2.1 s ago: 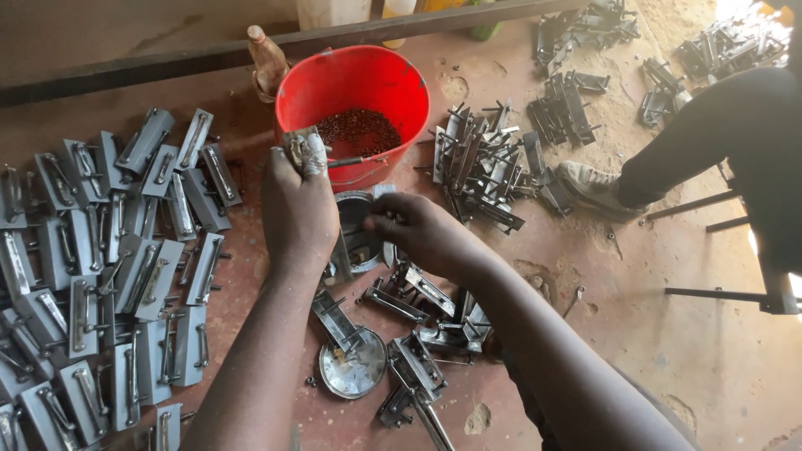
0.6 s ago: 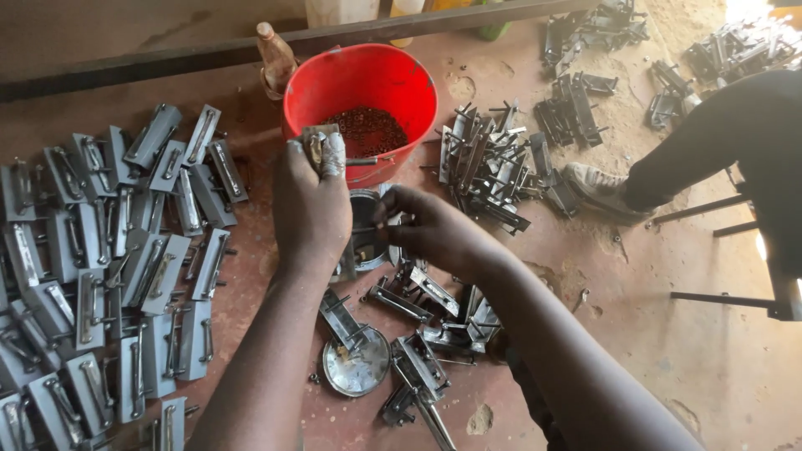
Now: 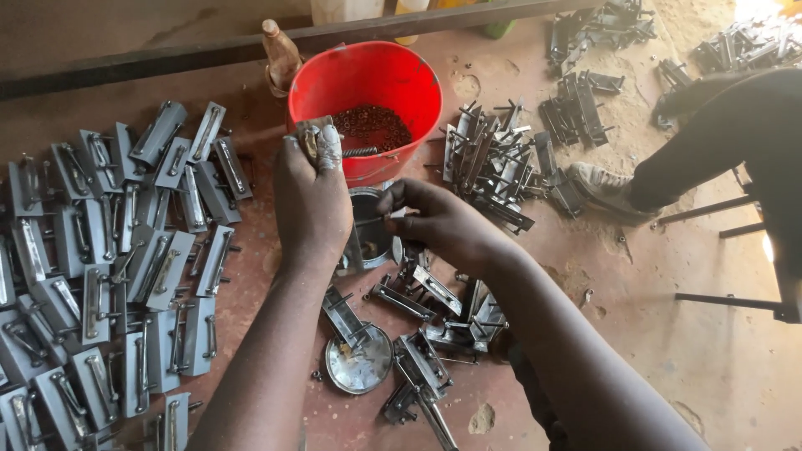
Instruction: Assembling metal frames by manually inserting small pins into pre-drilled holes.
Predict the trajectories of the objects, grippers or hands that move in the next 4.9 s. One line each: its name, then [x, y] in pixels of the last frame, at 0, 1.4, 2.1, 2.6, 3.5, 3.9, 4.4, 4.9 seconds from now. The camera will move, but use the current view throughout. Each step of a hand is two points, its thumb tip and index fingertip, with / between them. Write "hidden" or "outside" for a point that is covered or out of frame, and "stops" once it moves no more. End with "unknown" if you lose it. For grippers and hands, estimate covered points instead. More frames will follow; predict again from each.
metal bracket plate with handle and bolts: [336, 198] [339, 197] [339, 198] [337, 192] [319, 193] stops
left hand: [329, 128]/[323, 138] [325, 129]/[325, 139] [329, 130]/[330, 136] [315, 126]/[318, 129] [290, 114]/[291, 119] [288, 112]/[293, 120] [298, 115]/[303, 123] [300, 112]/[305, 125]
right hand: [379, 218]/[379, 212] [379, 212]/[367, 206] [380, 206]/[367, 201] [391, 192]/[384, 214] [374, 220]/[363, 215] [377, 216]/[365, 222] [377, 217]/[366, 218] [374, 231]/[363, 221]

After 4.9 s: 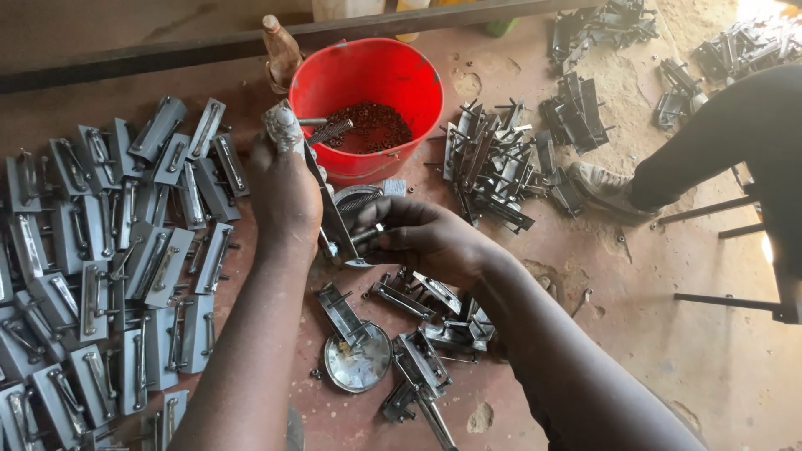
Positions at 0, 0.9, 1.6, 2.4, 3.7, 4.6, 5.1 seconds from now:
metal bracket plate with handle and bolts: [321, 190] [326, 192] [315, 190] [330, 205] [267, 273] stops
dark metal bracket with bolts: [342, 316] [342, 316] [342, 316] [342, 316] [326, 307] [301, 243] [301, 243]
left hand: [300, 109]/[305, 122] [295, 111]/[302, 121] [272, 107]/[272, 118] [329, 143]/[291, 146] [468, 260]/[451, 214] [423, 172]/[404, 173] [410, 181]/[396, 183]
right hand: [374, 230]/[363, 220] [378, 216]/[363, 218] [380, 205]/[353, 216] [362, 182]/[359, 178] [326, 325]/[353, 294] [392, 283]/[397, 278] [440, 305]/[445, 289]

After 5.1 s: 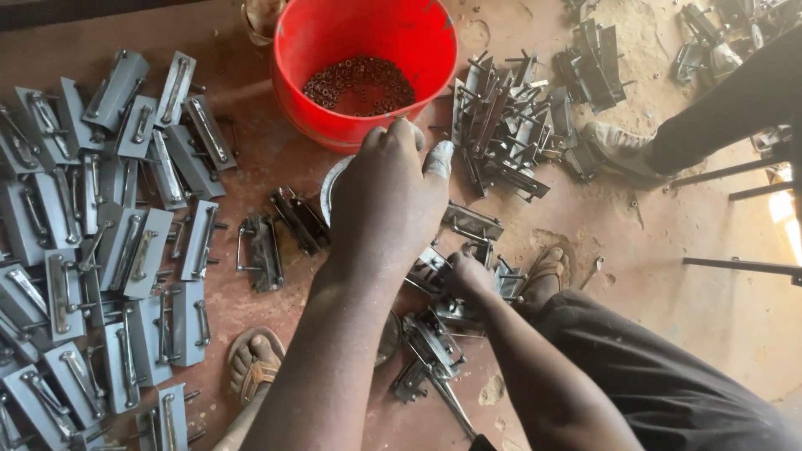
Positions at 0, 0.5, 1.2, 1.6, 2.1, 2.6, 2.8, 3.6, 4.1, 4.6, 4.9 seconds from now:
metal bracket plate with handle and bolts: [432, 271] [467, 229] [473, 204] [440, 237] [446, 209] [443, 233] [456, 235] [404, 215] [408, 214] [417, 214] [418, 214]
left hand: [443, 148]/[422, 150] [460, 152]/[435, 149] [487, 148]/[459, 177] [442, 180]/[424, 196] [463, 181]/[427, 214] [438, 147]/[427, 170] [478, 151]/[476, 190] [431, 179]/[376, 159] [430, 179]/[371, 152] [449, 179]/[389, 153] [448, 184]/[391, 154]
right hand: [449, 279]/[454, 262] [471, 220]/[476, 224] [454, 189]/[473, 169] [423, 212]/[417, 188] [459, 177]/[435, 171] [420, 222]/[421, 233] [425, 205]/[415, 219] [492, 198]/[463, 182] [486, 192]/[460, 183] [457, 168]/[442, 172] [460, 173]/[445, 179]

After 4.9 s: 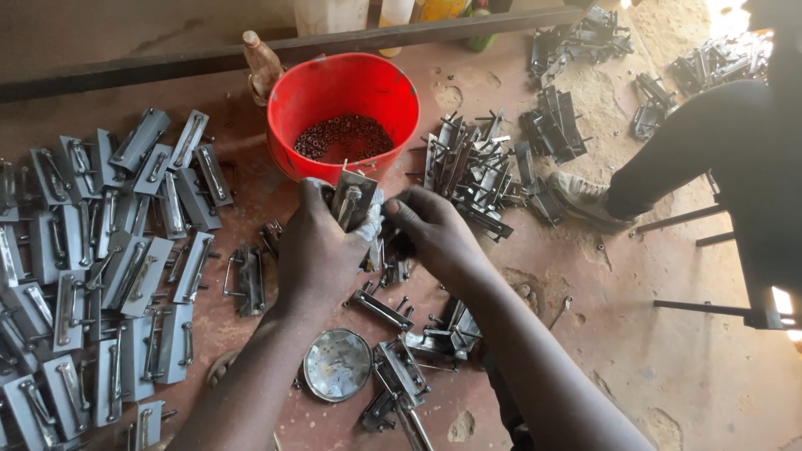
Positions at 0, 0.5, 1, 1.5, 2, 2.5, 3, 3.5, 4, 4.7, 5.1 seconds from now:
metal bracket plate with handle and bolts: [345, 232] [344, 233] [339, 230] [343, 229] [344, 229] [333, 221] [307, 213] stops
left hand: [374, 211]/[333, 188] [378, 213]/[337, 195] [370, 206]/[331, 193] [374, 212]/[336, 192] [379, 212]/[340, 197] [363, 196]/[336, 197] [330, 181]/[293, 178] [330, 183]/[289, 180] [331, 178]/[292, 175] stops
right hand: [387, 203]/[381, 209] [395, 191]/[382, 205] [386, 202]/[384, 202] [389, 206]/[387, 205] [389, 211]/[378, 203] [383, 206]/[380, 232] [361, 245]/[357, 242] [357, 237]/[363, 245] [360, 224]/[360, 236] [352, 251]/[347, 237] [359, 234]/[349, 237]

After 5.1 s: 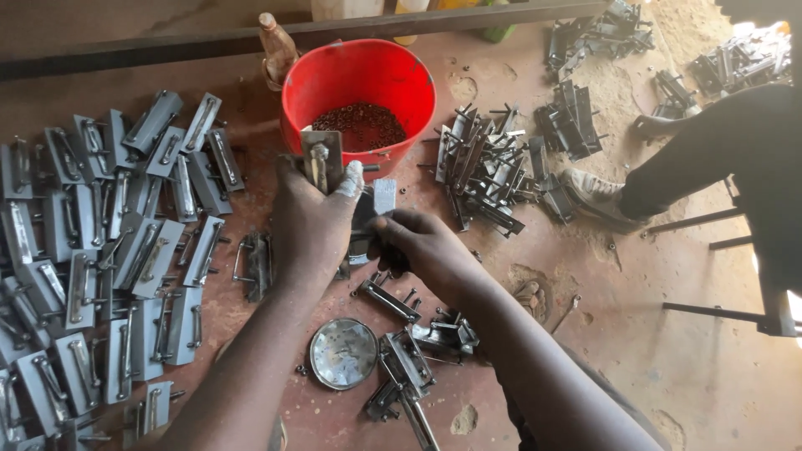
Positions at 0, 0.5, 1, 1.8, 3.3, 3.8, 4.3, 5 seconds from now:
metal bracket plate with handle and bolts: [330, 200] [322, 197] [330, 199] [321, 201] [322, 204] [315, 203] [353, 237] [346, 234]
left hand: [355, 166]/[314, 161] [348, 162]/[314, 163] [356, 167]/[321, 165] [327, 127]/[332, 159] [336, 134]/[337, 161] [331, 132]/[328, 155] [414, 208]/[389, 214] [389, 191]/[375, 218]
right hand: [376, 223]/[365, 226] [376, 215]/[367, 224] [381, 220]/[379, 218] [374, 228]/[369, 226] [366, 231]/[355, 240] [368, 241]/[351, 237] [417, 209]/[399, 190] [428, 200]/[411, 180]

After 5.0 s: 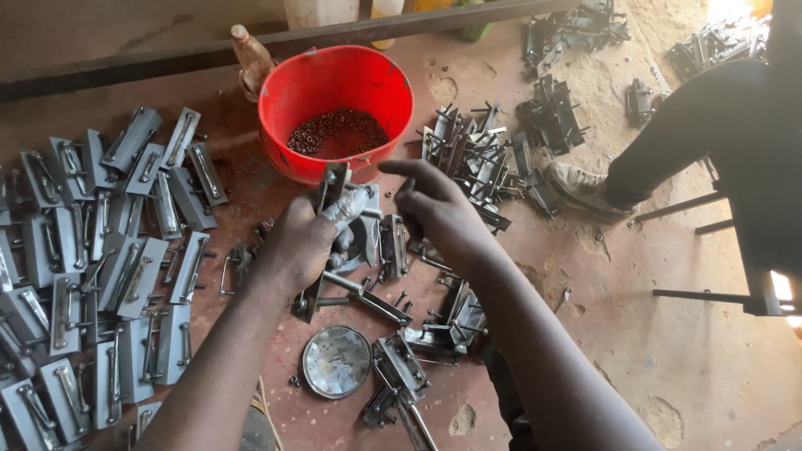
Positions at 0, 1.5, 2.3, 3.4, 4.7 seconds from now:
metal bracket plate with handle and bolts: [321, 243] [330, 247] [325, 254] [246, 259] hidden
left hand: [362, 197]/[350, 225] [374, 200]/[366, 220] [374, 218]/[363, 232] [282, 245]/[241, 239] [308, 209]/[279, 190]
right hand: [401, 204]/[383, 185] [393, 195]/[381, 193] [394, 186]/[381, 194] [391, 192]/[381, 200] [390, 308]/[387, 300]

